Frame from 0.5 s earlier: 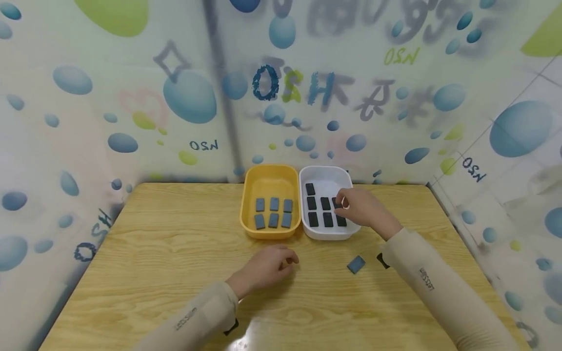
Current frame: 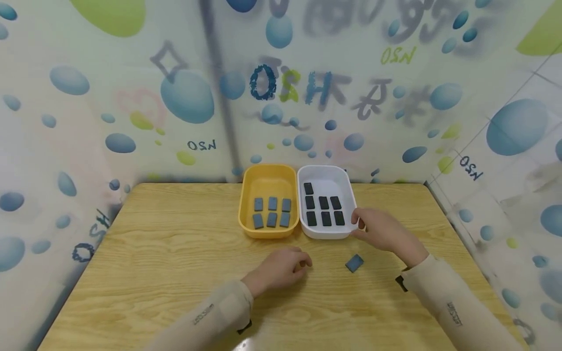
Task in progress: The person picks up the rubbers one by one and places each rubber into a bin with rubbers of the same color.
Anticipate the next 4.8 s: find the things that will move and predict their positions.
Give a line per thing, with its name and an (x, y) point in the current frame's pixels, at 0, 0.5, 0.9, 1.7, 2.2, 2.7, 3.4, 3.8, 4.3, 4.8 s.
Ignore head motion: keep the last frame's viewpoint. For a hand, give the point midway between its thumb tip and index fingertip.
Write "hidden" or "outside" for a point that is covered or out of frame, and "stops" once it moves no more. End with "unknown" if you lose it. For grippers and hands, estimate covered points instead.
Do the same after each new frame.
blue-gray rectangular rubber: (354, 263) (354, 263) (354, 263) (356, 263) (353, 264) (339, 262) (313, 263) (295, 251) (279, 223) (265, 199)
left hand: (304, 269) (322, 273) (340, 268) (357, 267) (350, 268) (338, 267) (313, 266) (294, 253) (278, 226) (264, 201)
right hand: (349, 231) (363, 252) (371, 255) (370, 250) (368, 252) (364, 254) (351, 259) (343, 263) (332, 266) (328, 268)

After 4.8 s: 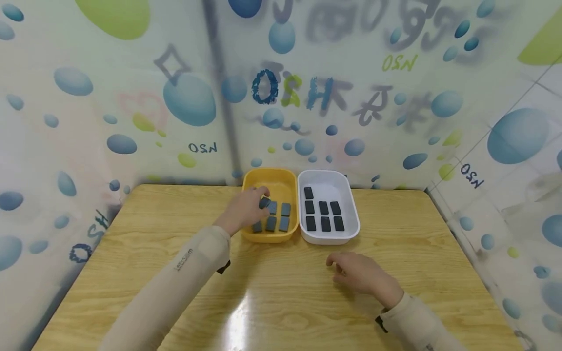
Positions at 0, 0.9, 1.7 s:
blue-gray rectangular rubber: (264, 203) (263, 187) hidden
left hand: (264, 204) (259, 188) unknown

